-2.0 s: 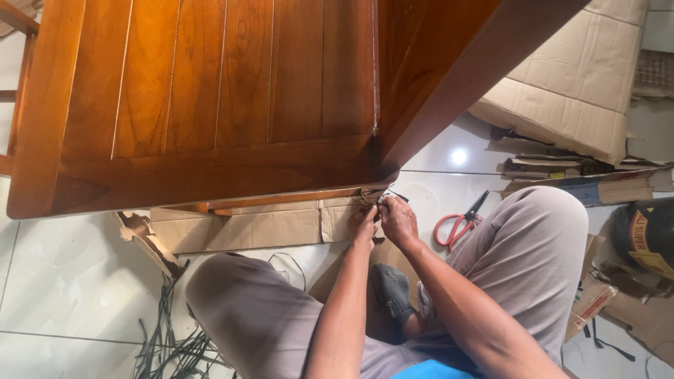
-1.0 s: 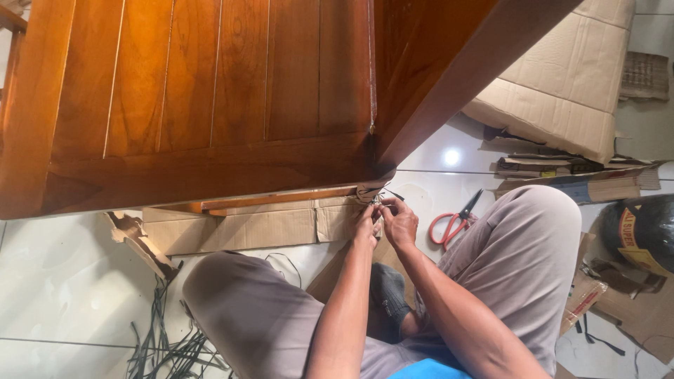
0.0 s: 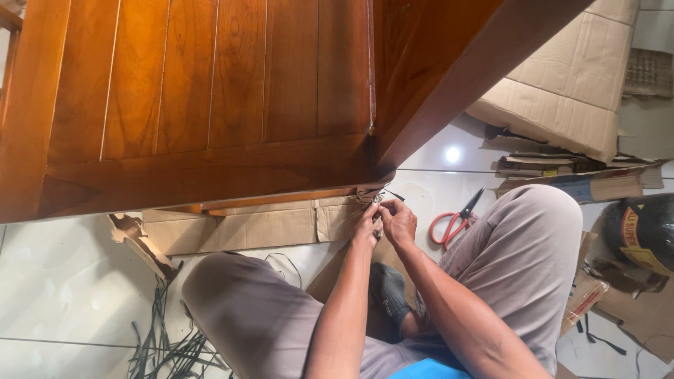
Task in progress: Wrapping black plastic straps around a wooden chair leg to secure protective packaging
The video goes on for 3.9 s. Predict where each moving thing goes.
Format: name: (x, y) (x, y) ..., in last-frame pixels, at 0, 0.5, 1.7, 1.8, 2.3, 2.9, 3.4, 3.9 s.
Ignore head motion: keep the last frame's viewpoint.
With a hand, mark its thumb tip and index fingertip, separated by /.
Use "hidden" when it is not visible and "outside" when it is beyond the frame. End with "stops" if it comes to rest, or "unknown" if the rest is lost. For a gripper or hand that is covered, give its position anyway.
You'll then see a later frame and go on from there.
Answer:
black plastic strap: (378, 205) (377, 206) (373, 208) (374, 208) (373, 205) (371, 209) (364, 200) (356, 205)
left hand: (378, 201)/(377, 203) (376, 197)/(375, 201) (373, 199)/(376, 202) (372, 200)/(375, 202) (371, 201)/(369, 205) (369, 197)/(367, 202) (351, 199)/(350, 200) (302, 193)/(303, 189)
right hand: (379, 209)/(380, 206) (378, 214)/(376, 211) (373, 219)/(368, 216) (374, 220)/(370, 217) (375, 219)/(375, 217) (373, 223)/(369, 220) (386, 187)/(386, 176) (364, 185)/(379, 155)

